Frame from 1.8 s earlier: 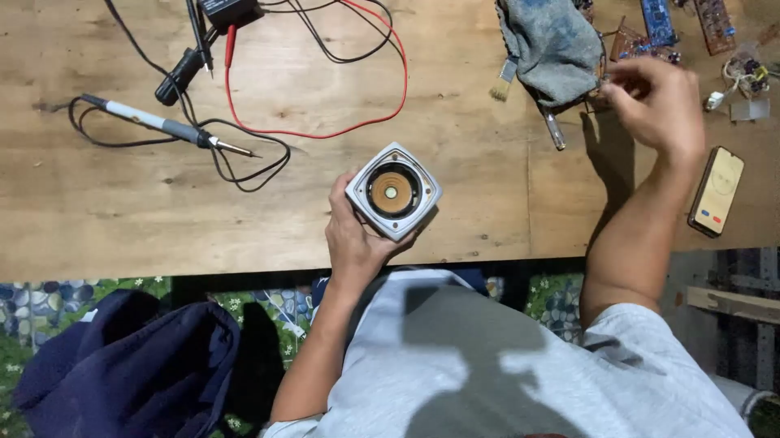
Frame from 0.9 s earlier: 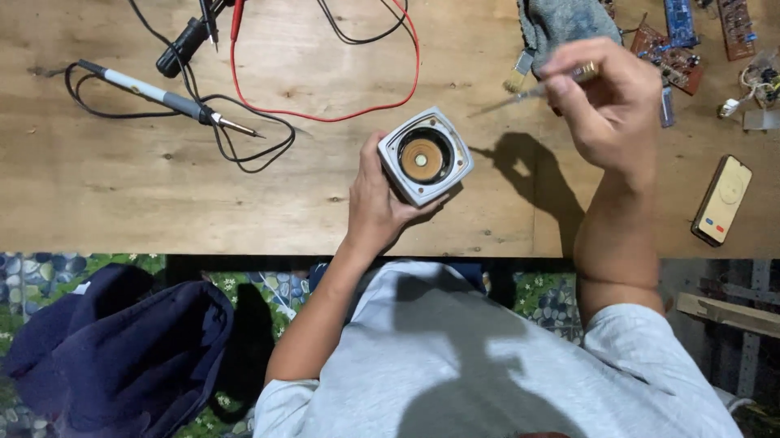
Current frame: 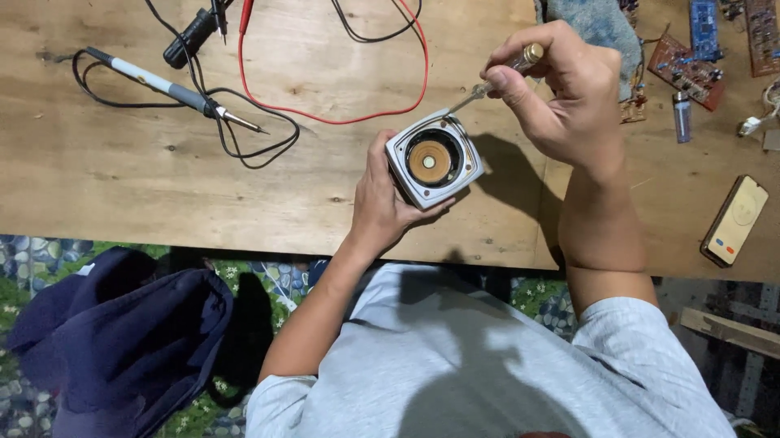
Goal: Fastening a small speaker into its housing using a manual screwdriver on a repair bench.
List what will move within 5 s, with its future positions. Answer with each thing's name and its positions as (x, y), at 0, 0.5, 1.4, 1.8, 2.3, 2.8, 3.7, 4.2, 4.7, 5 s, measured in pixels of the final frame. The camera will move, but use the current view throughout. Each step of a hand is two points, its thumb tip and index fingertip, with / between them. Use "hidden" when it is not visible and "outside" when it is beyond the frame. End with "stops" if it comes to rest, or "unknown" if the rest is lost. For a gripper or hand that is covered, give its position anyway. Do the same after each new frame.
small silver speaker housing: (433, 159) (432, 158) (441, 145) (478, 121) (489, 116) (479, 114) stops
clear-handled screwdriver with brass cap: (494, 83) (488, 92) (510, 68) (583, 36) (584, 36) (565, 35) stops
left hand: (453, 204)/(392, 133) (452, 202)/(389, 131) (457, 191)/(402, 113) (485, 169)/(448, 82) (491, 163)/(464, 82) (479, 162)/(452, 75) (481, 162)/(453, 73) (481, 161)/(452, 71) (481, 162)/(456, 74) (483, 159)/(456, 78)
right hand: (494, 65)/(501, 57) (486, 73)/(494, 67) (498, 51)/(520, 49) (582, 8)/(603, 11) (579, 10)/(600, 19) (561, 10)/(582, 14) (554, 17)/(576, 18) (554, 11)/(582, 17) (548, 10)/(587, 29) (551, 10)/(588, 30)

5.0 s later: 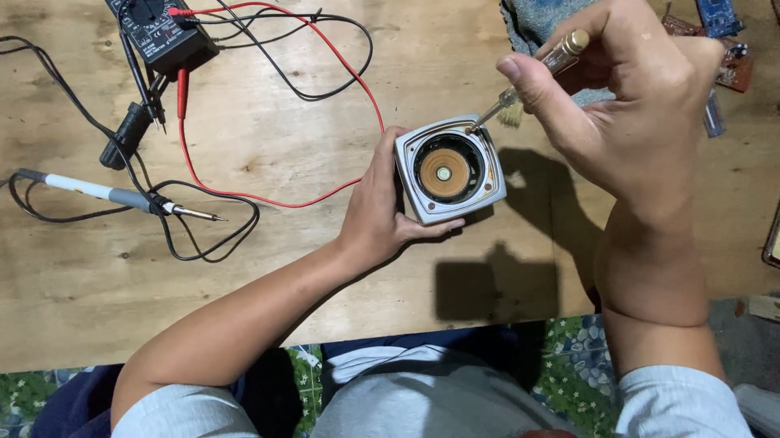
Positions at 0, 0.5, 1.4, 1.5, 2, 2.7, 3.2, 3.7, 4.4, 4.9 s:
clear-handled screwdriver with brass cap: (526, 82) (527, 80) (524, 82) (529, 81) (519, 79) (522, 76) (514, 71) (509, 77) (522, 75) (524, 72)
left hand: (464, 225)/(414, 137) (462, 221)/(416, 135) (463, 218)/(410, 127) (459, 218)/(399, 122) (464, 220)/(409, 128) (465, 222)/(414, 134) stops
right hand: (505, 50)/(557, 66) (504, 48)/(549, 58) (506, 57)/(533, 61) (515, 59)/(534, 62) (501, 69)/(531, 30) (509, 58)/(559, 18) (492, 35)/(523, 4) (479, 53)/(507, 17) (492, 61)/outside (512, 54)/outside

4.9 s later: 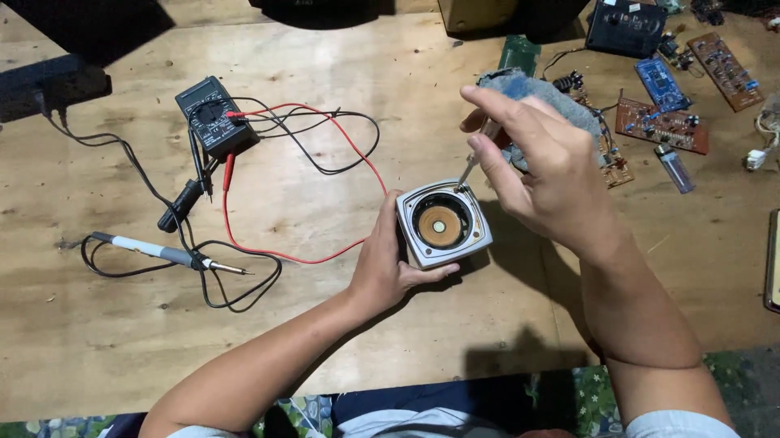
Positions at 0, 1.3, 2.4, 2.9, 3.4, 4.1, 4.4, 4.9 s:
right hand: (472, 134)/(468, 90) (465, 143)/(468, 90) (464, 139)/(472, 94) (464, 148)/(467, 95) (477, 137)/(476, 80) (474, 143)/(471, 88) (468, 136)/(482, 72) (465, 136)/(475, 80)

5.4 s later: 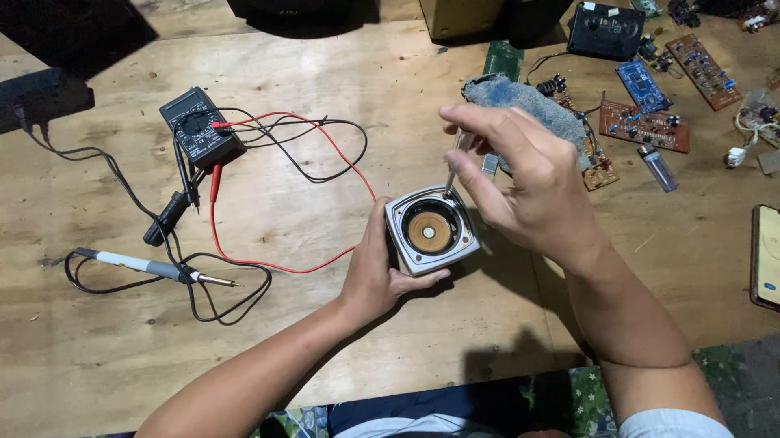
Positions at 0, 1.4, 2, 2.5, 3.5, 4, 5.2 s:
clear-handled screwdriver with brass cap: (462, 146) (466, 145) (468, 149) (474, 152) (468, 168) (454, 201) (490, 154)
right hand: (449, 152)/(448, 113) (463, 144)/(463, 108) (460, 158)/(447, 121) (454, 151)/(461, 111) (467, 165)/(448, 163) (457, 211)/(455, 200) (486, 137)/(491, 143)

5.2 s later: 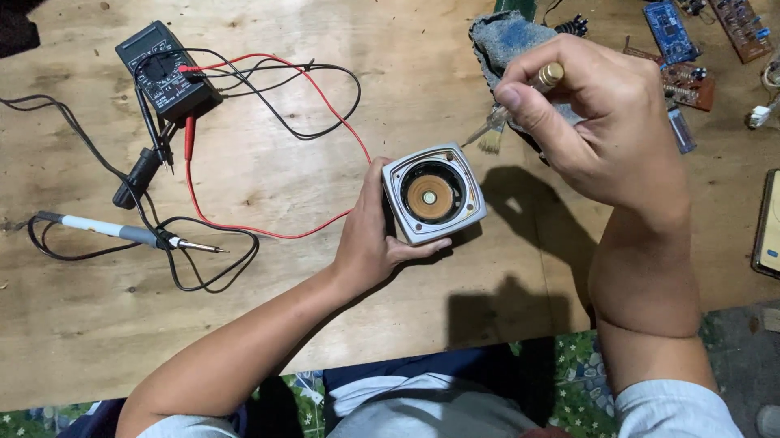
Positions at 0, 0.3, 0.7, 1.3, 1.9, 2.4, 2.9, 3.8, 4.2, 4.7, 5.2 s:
clear-handled screwdriver with brass cap: (507, 107) (499, 109) (496, 113) (494, 115) (493, 117) (497, 109) (481, 104) (490, 98) (501, 106) (495, 108) (484, 103)
right hand: (505, 86)/(509, 93) (496, 81)/(500, 93) (491, 84)/(499, 96) (488, 88)/(497, 99) (486, 89)/(495, 99) (474, 80)/(505, 84) (464, 105)/(501, 38) (464, 92)/(485, 36) (478, 96)/(495, 54) (476, 92)/(495, 68) (482, 88)/(486, 56)

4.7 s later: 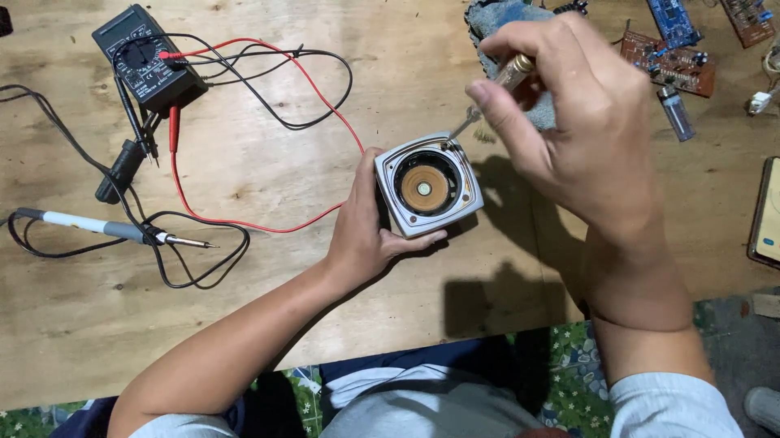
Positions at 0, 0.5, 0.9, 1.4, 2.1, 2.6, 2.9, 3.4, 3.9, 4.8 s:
clear-handled screwdriver with brass cap: (492, 95) (481, 90) (480, 96) (486, 102) (503, 100) (489, 95) (483, 97) (487, 103) (463, 134) (497, 65)
right hand: (472, 77)/(493, 51) (478, 73)/(483, 38) (471, 85)/(464, 38) (477, 101)/(459, 44) (485, 101)/(488, 41) (469, 91)/(475, 34) (449, 100)/(467, 13) (463, 103)/(465, 15) (444, 162)/(441, 129) (483, 71)/(483, 75)

